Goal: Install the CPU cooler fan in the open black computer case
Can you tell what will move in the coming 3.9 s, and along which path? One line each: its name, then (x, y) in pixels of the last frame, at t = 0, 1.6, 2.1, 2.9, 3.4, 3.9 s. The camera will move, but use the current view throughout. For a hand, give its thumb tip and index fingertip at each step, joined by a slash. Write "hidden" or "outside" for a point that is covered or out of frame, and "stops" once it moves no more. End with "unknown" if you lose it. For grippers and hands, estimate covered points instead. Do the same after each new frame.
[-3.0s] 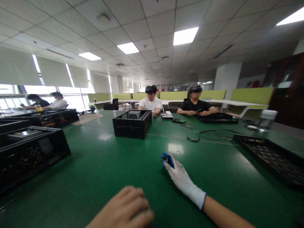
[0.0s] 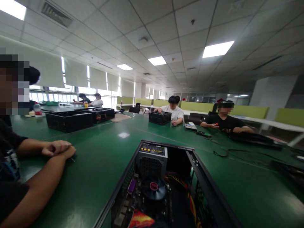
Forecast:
open black computer case: (160, 118) (160, 118) (160, 118) (160, 118) (177, 136) (200, 185)

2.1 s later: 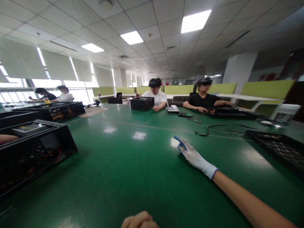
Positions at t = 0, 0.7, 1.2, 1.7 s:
open black computer case: (142, 103) (142, 103) (141, 126) outside

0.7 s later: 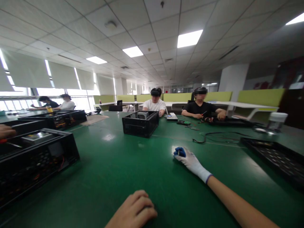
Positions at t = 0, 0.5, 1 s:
open black computer case: (141, 124) (143, 133) outside
left hand: (149, 210)/(157, 197) (146, 134)/(140, 132) (131, 211)/(144, 196)

